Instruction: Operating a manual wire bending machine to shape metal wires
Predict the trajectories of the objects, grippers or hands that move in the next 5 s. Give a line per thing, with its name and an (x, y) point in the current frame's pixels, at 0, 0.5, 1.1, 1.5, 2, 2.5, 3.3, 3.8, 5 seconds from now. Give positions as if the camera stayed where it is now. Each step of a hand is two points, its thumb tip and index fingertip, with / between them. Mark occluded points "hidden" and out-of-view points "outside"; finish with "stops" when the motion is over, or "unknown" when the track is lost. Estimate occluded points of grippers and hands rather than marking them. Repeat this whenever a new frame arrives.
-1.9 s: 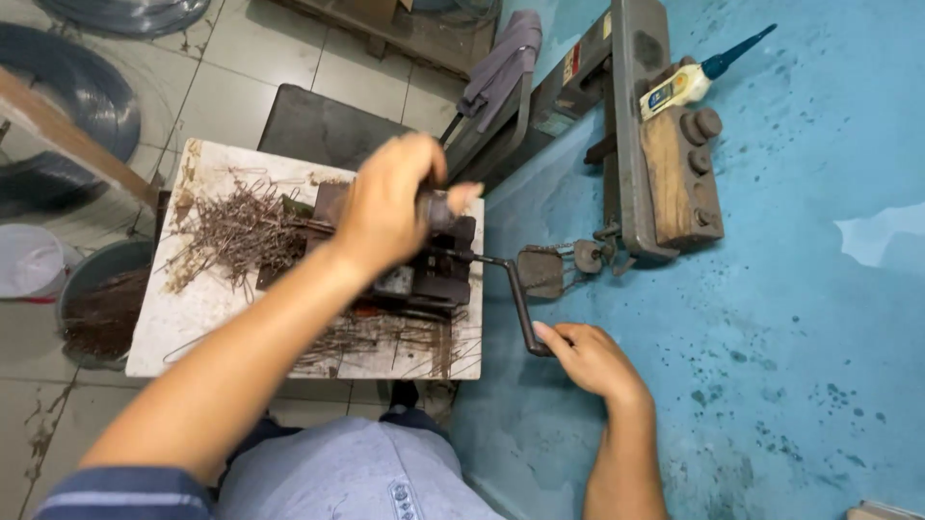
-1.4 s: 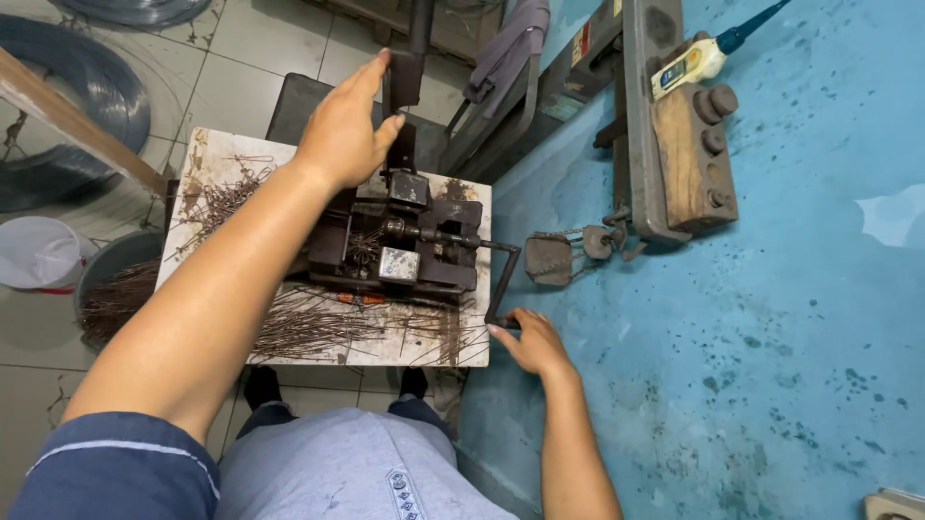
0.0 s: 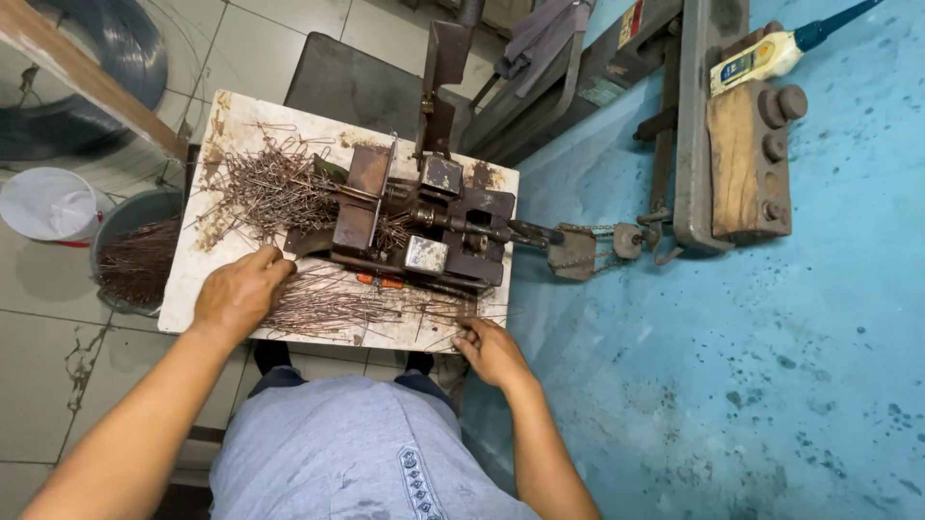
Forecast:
metal clamp lever with black handle: (452, 46) (452, 46) (452, 46) (452, 46) (452, 46) (452, 46) (452, 46) (452, 46) (440, 236)
metal crank handle: (529, 235) (529, 235) (529, 235) (529, 235) (529, 235) (529, 235) (549, 200) (523, 287) (549, 284)
thin copper-colored hairpin wire: (311, 270) (373, 280) (424, 248) (403, 207) (387, 205) (387, 205) (383, 206) hidden (366, 193)
left hand: (280, 281)/(286, 273) (322, 290)/(325, 284) (368, 244)/(376, 240) (382, 240)/(382, 206) (391, 241)/(391, 203) (382, 237)/(387, 217) (377, 240)/(401, 190) (435, 113)/(415, 60) (473, 328)/(445, 332)
right hand: (457, 342)/(459, 325) (420, 305)/(420, 272) (478, 254)/(476, 251) (450, 217)/(449, 217) (433, 221)/(430, 222) (447, 273)/(443, 262) (518, 243)/(540, 185) (503, 348)/(505, 316) (559, 354)/(550, 334)

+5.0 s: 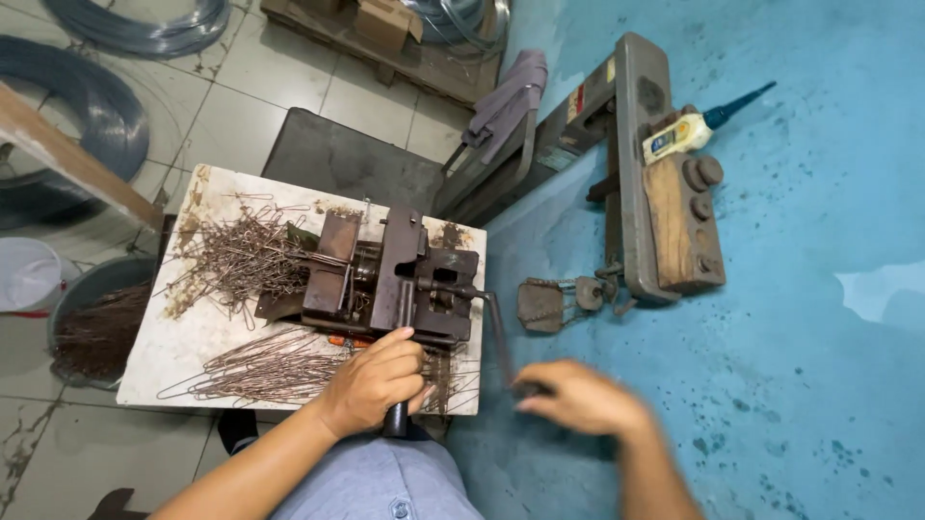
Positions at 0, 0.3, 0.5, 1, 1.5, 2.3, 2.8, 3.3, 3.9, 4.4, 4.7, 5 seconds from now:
metal clamp lever with black handle: (405, 296) (407, 294) (407, 294) (405, 293) (407, 295) (411, 283) (438, 124) (415, 128) stops
metal crank handle: (500, 339) (493, 257) (478, 307) (484, 277) (506, 244) (506, 355) (533, 374) (514, 356) (462, 340) stops
thin copper-colored hairpin wire: hidden hidden hidden hidden hidden hidden hidden hidden hidden (260, 339) (254, 335) (321, 343)
left hand: (434, 384)/(408, 390) (434, 383)/(420, 384) (433, 380)/(415, 383) (429, 375)/(405, 386) (432, 376)/(406, 385) (453, 354)/(427, 361) (450, 159)/(436, 114) (367, 263)/(366, 263) (253, 304)/(245, 297) (226, 357)/(224, 352) (220, 345)/(208, 344) (249, 339)/(242, 326)
right hand: (522, 407)/(514, 388) (506, 225)/(514, 215) (463, 355)/(476, 350) (490, 275)/(491, 280) (540, 226)/(543, 204) (499, 393)/(525, 413) (499, 391)/(514, 409) (485, 381)/(500, 391) (457, 383)/(466, 364) (425, 404)/(428, 386) (431, 406)/(434, 392) (413, 386)/(414, 363)

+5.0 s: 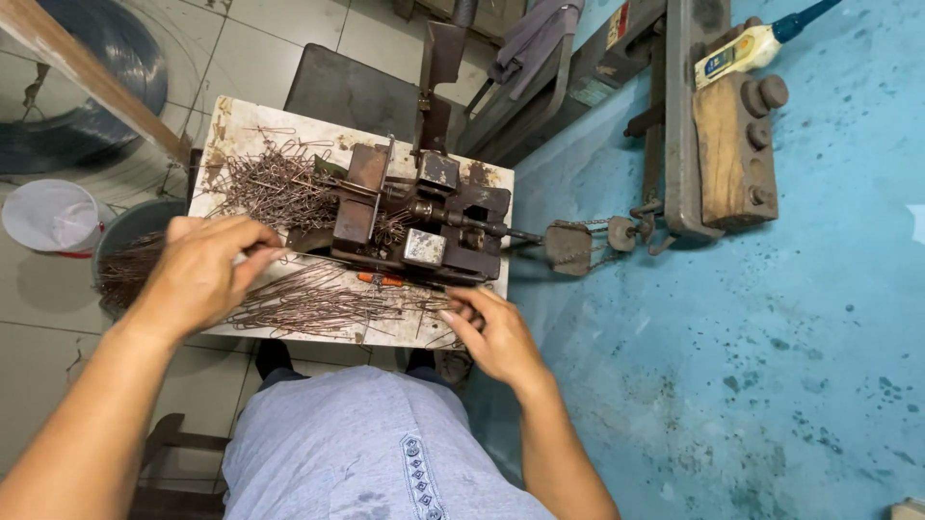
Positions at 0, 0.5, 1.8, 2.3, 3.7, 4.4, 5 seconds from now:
metal clamp lever with black handle: (447, 46) (447, 46) (447, 46) (447, 46) (447, 46) (485, 127) (439, 223)
metal crank handle: (522, 246) (522, 246) (522, 246) (531, 234) (511, 253) (596, 205) (533, 267)
thin copper-colored hairpin wire: (354, 272) (404, 205) (383, 202) (385, 199) hidden hidden (363, 182)
left hand: (283, 265)/(276, 253) (348, 213)/(349, 201) (379, 221)/(387, 206) (379, 230)/(385, 201) (401, 185)/(390, 136) (550, 121)/(509, 120) (467, 314)/(450, 314)
right hand: (446, 316)/(446, 294) (468, 225)/(466, 225) (500, 258)/(503, 247) (503, 247)/(509, 235) (480, 307)/(497, 266) (609, 195)/(623, 182) (528, 342)/(525, 324)

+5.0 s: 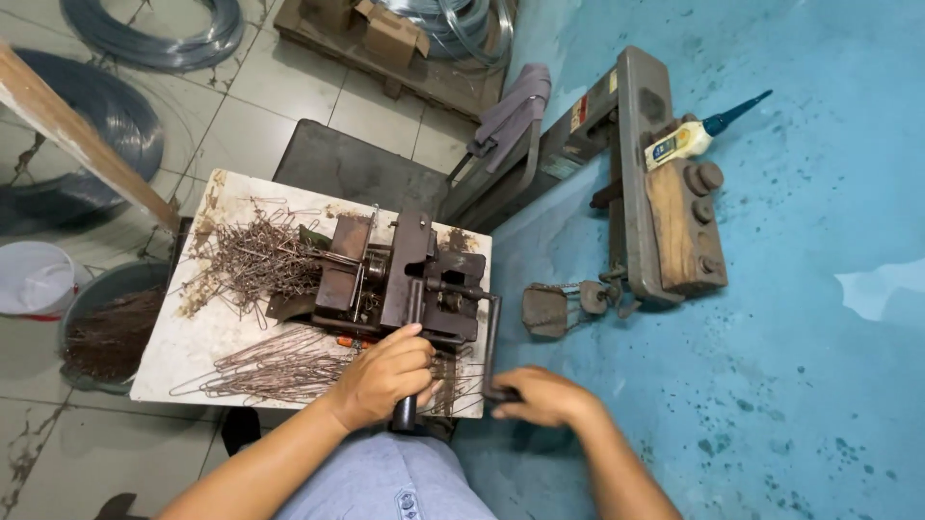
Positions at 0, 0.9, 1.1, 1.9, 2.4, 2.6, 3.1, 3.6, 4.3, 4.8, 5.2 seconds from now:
metal clamp lever with black handle: (415, 293) (415, 292) (415, 290) (413, 288) (414, 292) (415, 290) (456, 186) (427, 130) stops
metal crank handle: (491, 344) (523, 253) (495, 274) (480, 324) (495, 257) (487, 302) (526, 341) (503, 327) (488, 297) stops
thin copper-colored hairpin wire: hidden hidden hidden hidden hidden hidden hidden hidden (269, 340) (263, 328) (352, 326)
left hand: (439, 383)/(423, 383) (439, 373)/(416, 384) (441, 369)/(416, 381) (437, 365)/(413, 379) (438, 373)/(421, 379) (438, 375)/(421, 377) (493, 186)/(458, 170) (422, 161)/(417, 105) (238, 365)/(233, 351) (218, 342)/(215, 337) (300, 310)/(302, 305)
right hand: (500, 410)/(498, 391) (565, 246)/(577, 237) (497, 267)/(506, 274) (477, 388)/(485, 383) (506, 232)/(513, 225) (480, 323)/(481, 320) (525, 384)/(530, 411) (484, 374)/(493, 359) (430, 382)/(442, 358) (433, 396)/(435, 378) (408, 356)/(401, 338)

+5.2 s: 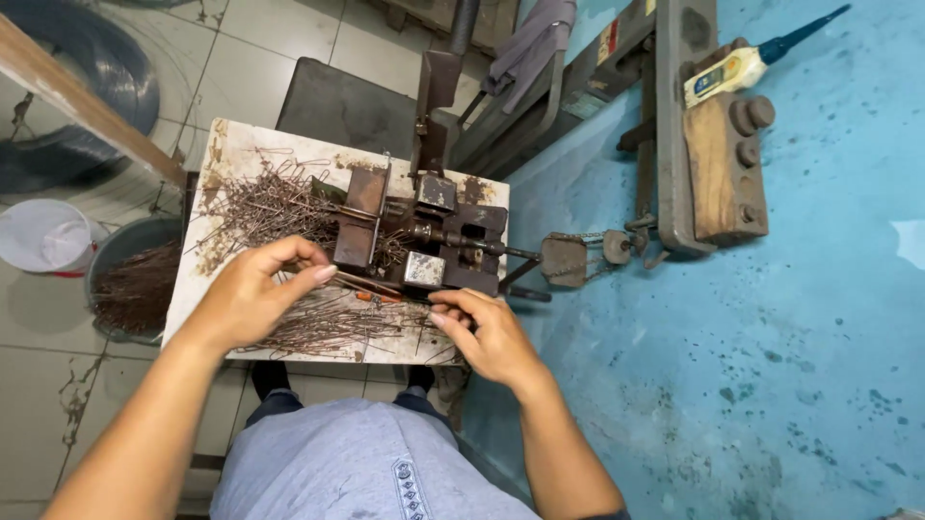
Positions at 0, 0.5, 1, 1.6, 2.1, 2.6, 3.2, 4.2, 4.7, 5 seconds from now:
metal clamp lever with black handle: (444, 72) (444, 72) (444, 72) (444, 72) (444, 72) (444, 72) (444, 72) (438, 248) stops
metal crank handle: (519, 273) (519, 273) (519, 273) (519, 273) (529, 260) (520, 237) (513, 291) (513, 252) (560, 210) (514, 264)
thin copper-colored hairpin wire: (379, 290) (403, 238) (399, 226) (384, 224) (384, 220) (381, 220) hidden (366, 212) stops
left hand: (325, 276)/(326, 270) (346, 235)/(346, 222) (384, 257)/(384, 219) (382, 250)/(382, 240) (376, 247)/(385, 230) (374, 255)/(393, 206) (413, 181)/(404, 146) (475, 337)/(448, 342) (470, 335)/(452, 337) (471, 327)/(445, 338)
right hand: (436, 319)/(429, 301) (468, 259)/(466, 256) (449, 235)/(446, 235) (368, 324)/(372, 304) (518, 281)/(535, 247) (514, 262)/(516, 214) (498, 350)/(498, 321) (503, 267)/(500, 252) (599, 197)/(612, 180) (502, 308)/(502, 307)

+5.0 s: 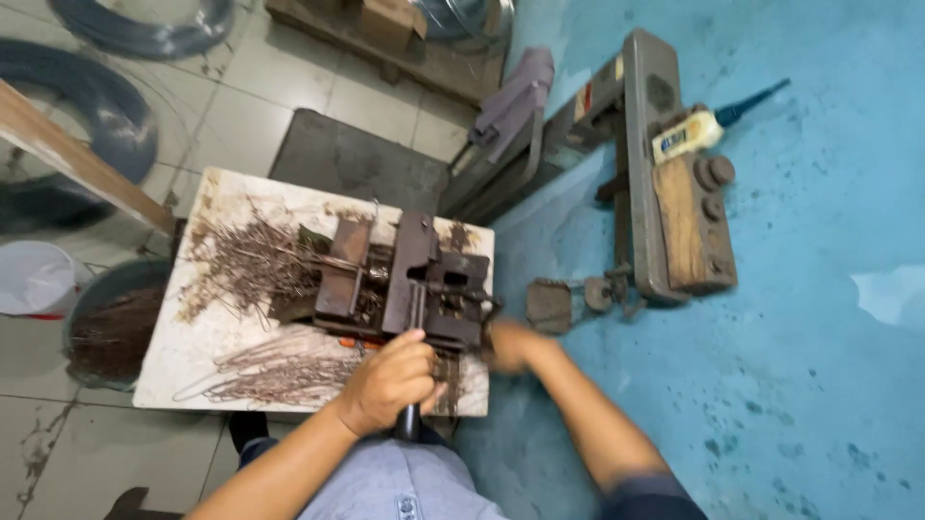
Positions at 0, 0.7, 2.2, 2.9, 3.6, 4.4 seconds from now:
metal clamp lever with black handle: (416, 298) (419, 299) (417, 296) (434, 146) (426, 133) (426, 133)
metal crank handle: (491, 315) (496, 349) (487, 334) (514, 350) (505, 337) (502, 312)
left hand: (444, 381)/(418, 393) (444, 380)/(417, 391) (443, 391)/(425, 388) (448, 172)/(435, 134) (383, 285)/(374, 284) (253, 364)/(254, 350)
right hand: (482, 357)/(483, 355) (509, 429)/(519, 411) (477, 382)/(487, 379) (502, 394)/(517, 392) (488, 379)/(509, 373) (425, 391)/(432, 368)

